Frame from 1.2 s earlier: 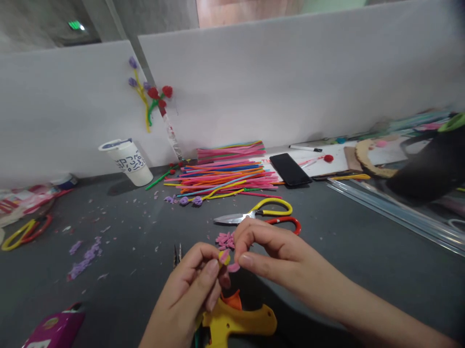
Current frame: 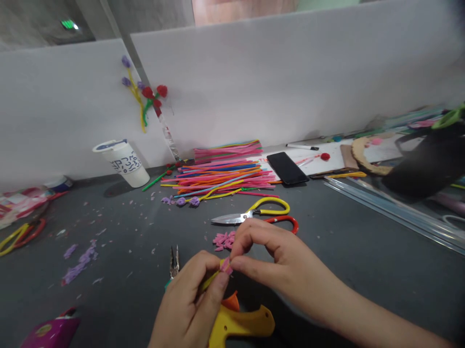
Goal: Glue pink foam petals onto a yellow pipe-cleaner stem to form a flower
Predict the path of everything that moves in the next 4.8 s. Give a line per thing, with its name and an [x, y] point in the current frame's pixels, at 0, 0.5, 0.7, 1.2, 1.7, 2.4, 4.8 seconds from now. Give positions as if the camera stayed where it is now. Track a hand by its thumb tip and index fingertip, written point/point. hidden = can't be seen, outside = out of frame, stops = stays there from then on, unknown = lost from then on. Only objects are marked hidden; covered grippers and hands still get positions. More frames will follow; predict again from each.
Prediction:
yellow pipe-cleaner stem: [211, 279] [219, 266] [221, 270] [221, 269] [220, 268] [220, 286] [221, 281]
pink foam petal: [227, 267] [226, 268] [227, 272] [226, 271] [226, 267] [226, 277] [222, 270]
right hand: [232, 260]/[239, 268] [232, 266]/[233, 266] [236, 267]/[234, 269] [231, 272]/[235, 275] [232, 265]/[236, 276] [233, 274]/[227, 279] [230, 273]/[233, 285]

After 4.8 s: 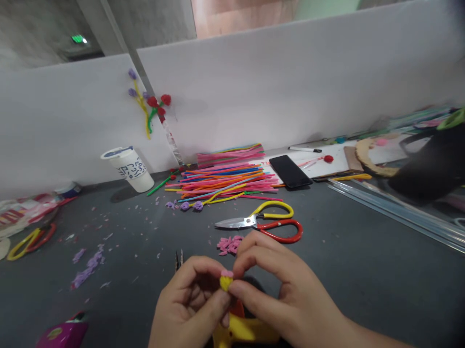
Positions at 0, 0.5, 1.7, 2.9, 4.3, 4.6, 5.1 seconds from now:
yellow pipe-cleaner stem: [225, 285] [225, 284] [226, 287] [208, 297] [202, 291] [212, 298] [225, 273]
yellow hot glue gun: [238, 332] [238, 332] [238, 332] [238, 332] [277, 248] [268, 275] [271, 276]
left hand: [240, 285]/[227, 280] [238, 283]/[225, 278] [237, 280]/[227, 277] [229, 282]/[221, 274] [223, 271]/[225, 281] [229, 277]/[230, 289] [233, 280]/[231, 293]
right hand: [235, 278]/[237, 289] [234, 274]/[236, 289] [233, 275]/[231, 280] [236, 276]/[228, 279] [244, 262]/[244, 246] [233, 272]/[239, 268] [238, 274]/[233, 265]

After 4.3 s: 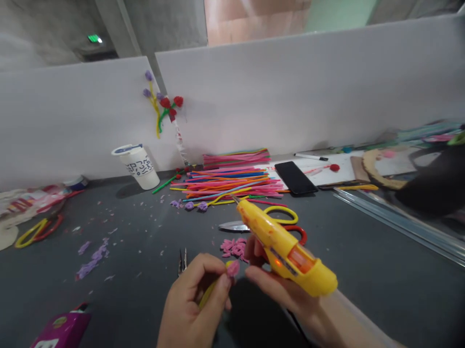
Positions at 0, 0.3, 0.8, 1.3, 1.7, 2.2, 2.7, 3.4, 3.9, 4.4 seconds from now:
yellow pipe-cleaner stem: [210, 289] [219, 296] [234, 273] [235, 269] [236, 273] [238, 274] [207, 288] [201, 282] stops
yellow hot glue gun: [285, 251] [276, 277] [278, 279] [278, 284] [279, 283] [281, 283] [305, 264] [289, 275] [283, 272] [283, 272]
pink foam petal: [233, 269] [238, 272] [239, 272] [239, 270] [240, 272] [242, 273] [212, 246] [209, 242] stops
left hand: [231, 270]/[232, 281] [237, 277]/[237, 289] [242, 280]/[239, 293] [247, 275]/[239, 278] [244, 277]/[241, 270] [251, 278]/[248, 268] [215, 246]/[221, 266] [207, 243]/[213, 262] stops
right hand: [251, 263]/[251, 248] [240, 273]/[246, 269] [244, 275]/[241, 265] [247, 273]/[243, 262] [248, 274]/[243, 263] [250, 276]/[244, 267] [260, 271]/[268, 287] [266, 289]/[255, 283] [261, 285]/[255, 296] [262, 283]/[257, 295]

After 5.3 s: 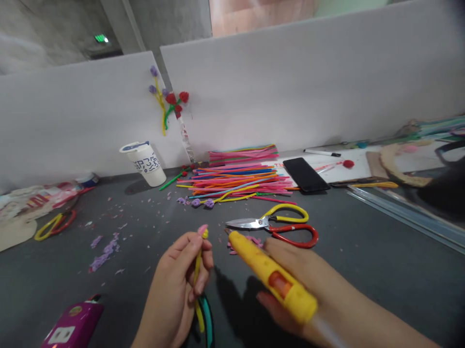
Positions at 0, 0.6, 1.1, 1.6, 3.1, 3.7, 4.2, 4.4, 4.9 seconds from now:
yellow pipe-cleaner stem: [198, 270] [201, 267] [212, 257] [211, 261] [211, 261] [211, 260] [224, 255] [225, 255] [226, 259]
yellow hot glue gun: [269, 274] [241, 325] stops
pink foam petal: [203, 230] [205, 228] [214, 231] [215, 235] [211, 237] [211, 237] [229, 242] [229, 242] [229, 245]
pink foam petal: hidden hidden [230, 248] [228, 258] [231, 253] [231, 259] [234, 254] [233, 256] [232, 250]
left hand: [202, 236]/[210, 253] [207, 232]/[213, 244] [226, 248]/[225, 257] [235, 254]/[229, 263] [235, 256]/[228, 266] [230, 255]/[227, 261] [228, 251]/[231, 261] stops
right hand: [263, 296]/[260, 288] [233, 257]/[233, 264] [232, 240]/[235, 251] [231, 251]/[236, 259] [229, 254]/[237, 258] [232, 253]/[238, 259] [236, 244]/[241, 255] [234, 245]/[241, 258] [235, 243]/[237, 253]

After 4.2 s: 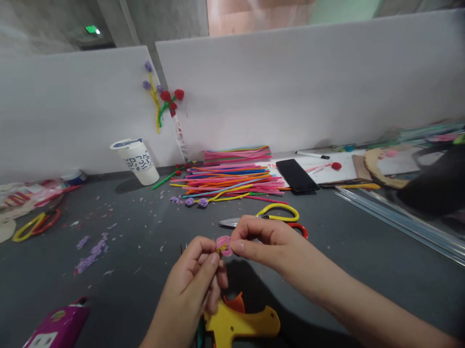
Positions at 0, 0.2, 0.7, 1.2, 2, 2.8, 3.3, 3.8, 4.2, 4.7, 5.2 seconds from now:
yellow pipe-cleaner stem: [217, 253] [218, 253] [219, 257] [217, 263] [205, 282] [203, 283] [218, 286] [220, 282] [218, 284] [217, 287] [225, 288]
pink foam petal: [227, 251] [226, 253] [225, 248] [221, 248] [223, 251] [224, 252] [224, 259] [224, 260] [223, 263] [222, 265] [221, 270]
left hand: [221, 249]/[223, 259] [222, 249]/[223, 260] [223, 251]/[224, 259] [223, 251]/[223, 268] [222, 261]/[228, 278] [222, 260]/[229, 277] [220, 260]/[230, 268] [213, 270]/[224, 270] [210, 273]/[222, 275] [217, 270]/[223, 267] [218, 271]/[222, 275]
right hand: [229, 242]/[234, 253] [228, 243]/[234, 256] [228, 241]/[230, 251] [234, 245]/[236, 253] [235, 256]/[232, 259] [236, 262]/[230, 259] [226, 263]/[224, 264] [231, 258]/[224, 259] [235, 261]/[222, 264] [230, 263]/[221, 271] [228, 262]/[231, 268]

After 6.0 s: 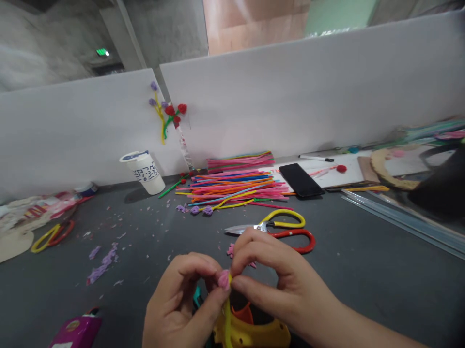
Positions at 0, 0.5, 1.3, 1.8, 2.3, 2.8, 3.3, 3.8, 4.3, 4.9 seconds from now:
yellow pipe-cleaner stem: [227, 309] [229, 308] [229, 269] [228, 276] [228, 277] [228, 279] [246, 295] [234, 304] [229, 310] [221, 311]
pink foam petal: [224, 280] [226, 277] [226, 273] [226, 273] [226, 273] [226, 275] [224, 270] [226, 270] [229, 274] [229, 275]
left hand: [228, 281]/[219, 280] [222, 285]/[229, 276] [241, 281]/[229, 273] [234, 275]/[227, 276] [235, 274]/[228, 276] [236, 276]/[227, 280] [236, 273]/[224, 265] [235, 276]/[226, 270] [235, 275]/[227, 275] [236, 279]/[228, 277]
right hand: [231, 278]/[235, 288] [237, 276]/[235, 285] [235, 270]/[237, 281] [234, 268]/[234, 280] [238, 270]/[233, 278] [238, 272]/[233, 284] [232, 267]/[232, 274] [236, 271]/[234, 274] [238, 275]/[232, 278] [236, 273]/[233, 279]

